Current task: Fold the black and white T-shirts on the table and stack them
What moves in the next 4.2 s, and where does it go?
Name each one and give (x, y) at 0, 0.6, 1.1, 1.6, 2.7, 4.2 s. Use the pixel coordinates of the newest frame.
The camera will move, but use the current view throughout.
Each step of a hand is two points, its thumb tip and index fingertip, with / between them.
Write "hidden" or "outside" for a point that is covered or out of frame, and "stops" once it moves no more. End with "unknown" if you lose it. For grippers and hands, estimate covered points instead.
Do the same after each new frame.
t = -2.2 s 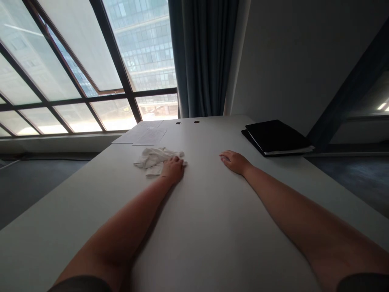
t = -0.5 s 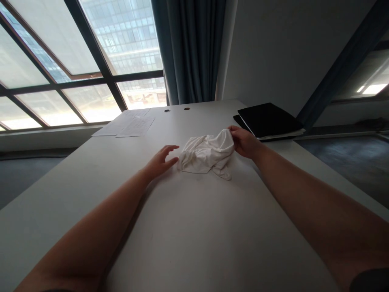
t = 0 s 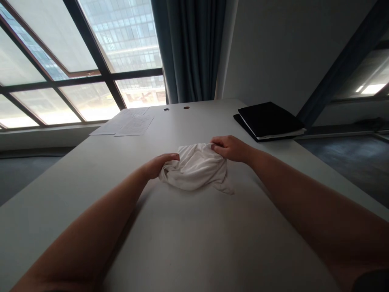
white T-shirt: (196, 168) (190, 196) (183, 187) (193, 167) (175, 162) (186, 179)
left hand: (178, 153)/(174, 164) (182, 158)/(183, 160) (157, 140)/(156, 145) (160, 156)/(153, 151) (152, 154)/(150, 148) (221, 245)/(219, 211)
right hand: (211, 149)/(210, 153) (206, 177)/(210, 172) (215, 176)/(215, 177) (230, 140)/(237, 142) (220, 177)/(214, 177) (204, 160)/(200, 155)

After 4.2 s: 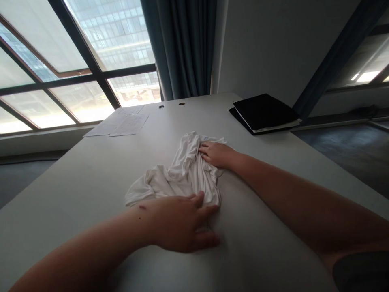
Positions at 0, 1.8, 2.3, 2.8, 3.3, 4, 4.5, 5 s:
white T-shirt: (182, 177) (176, 186) (175, 185) (177, 186) (176, 189) (180, 179) stops
left hand: (217, 240)/(216, 207) (141, 154)/(134, 153) (107, 159)/(100, 157) (151, 156)/(153, 150) (160, 152)/(160, 149) (154, 146)/(152, 145) (124, 164)/(122, 158) (134, 160)/(134, 153)
right hand: (201, 156)/(197, 151) (208, 150)/(208, 142) (209, 148)/(210, 145) (205, 153)/(203, 148) (200, 150)/(197, 145) (204, 139)/(201, 137) (217, 146)/(220, 138) (214, 145)/(215, 137)

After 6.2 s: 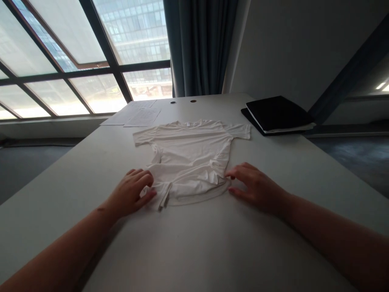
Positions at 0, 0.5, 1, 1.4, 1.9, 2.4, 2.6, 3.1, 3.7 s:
white T-shirt: (191, 157) (191, 159) (196, 189) (194, 189) (193, 190) (195, 193) (195, 195) (194, 191) (194, 188)
left hand: (155, 187)/(153, 184) (135, 188)/(135, 187) (122, 256)/(120, 250) (114, 262)/(113, 261) (91, 274)/(99, 262) (86, 283)/(90, 279) (147, 257)/(148, 249) (188, 287)/(200, 240) outside/(207, 233)
right hand: (229, 184)/(224, 176) (250, 179)/(245, 182) (274, 261)/(271, 259) (262, 274)/(264, 269) (285, 282)/(287, 282) outside (224, 250)/(216, 245) outside/(203, 243) outside/(211, 227)

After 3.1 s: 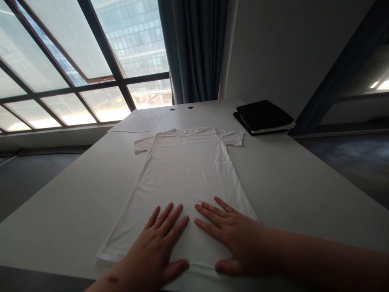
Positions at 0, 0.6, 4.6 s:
left hand: (181, 258)/(190, 219) (191, 264)/(196, 215) (140, 139)/(139, 135)
right hand: (221, 275)/(192, 221) (221, 262)/(200, 211) (201, 150)/(200, 142)

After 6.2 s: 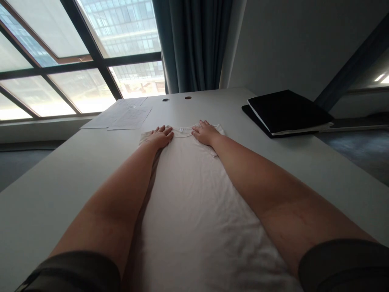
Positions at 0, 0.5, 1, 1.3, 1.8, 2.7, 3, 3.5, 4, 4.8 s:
white T-shirt: (185, 191) (186, 193) (185, 196) (178, 205) (163, 213) (192, 210) (193, 203) (202, 204) (206, 201) (194, 206)
left hand: (172, 134)/(171, 128) (173, 133)/(170, 128) (145, 181)/(149, 163) (89, 281)/(99, 239) outside outside outside/(173, 279) outside outside outside
right hand: (191, 133)/(192, 128) (188, 134)/(190, 127) (189, 134)/(190, 127) (187, 134)/(186, 125) (134, 144)/(139, 137) (173, 134)/(175, 135) (171, 139)/(173, 133) (204, 135)/(202, 131) (218, 129)/(218, 134) (202, 117)/(200, 122)

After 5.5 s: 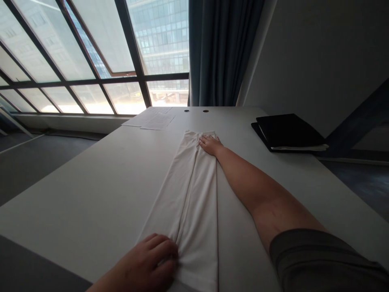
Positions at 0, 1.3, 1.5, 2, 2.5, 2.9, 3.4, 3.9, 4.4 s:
white T-shirt: (193, 185) (188, 191) (187, 194) (191, 201) (197, 187) (195, 189) (196, 197) (199, 201) (196, 196)
left hand: (173, 262)/(177, 272) (135, 233)/(156, 227) (134, 242)/(157, 231) (149, 239)/(158, 240) (166, 198)/(169, 192) (173, 209)/(180, 197) (169, 232)/(183, 211) (186, 143)/(187, 140) (184, 137)/(182, 137)
right hand: (199, 142)/(200, 137) (212, 244)/(191, 238) (204, 257)/(189, 252) (231, 261)/(233, 264) (227, 204)/(228, 205) (217, 231)/(205, 212) (222, 254)/(206, 229) (213, 149)/(213, 146) (211, 138)/(211, 138)

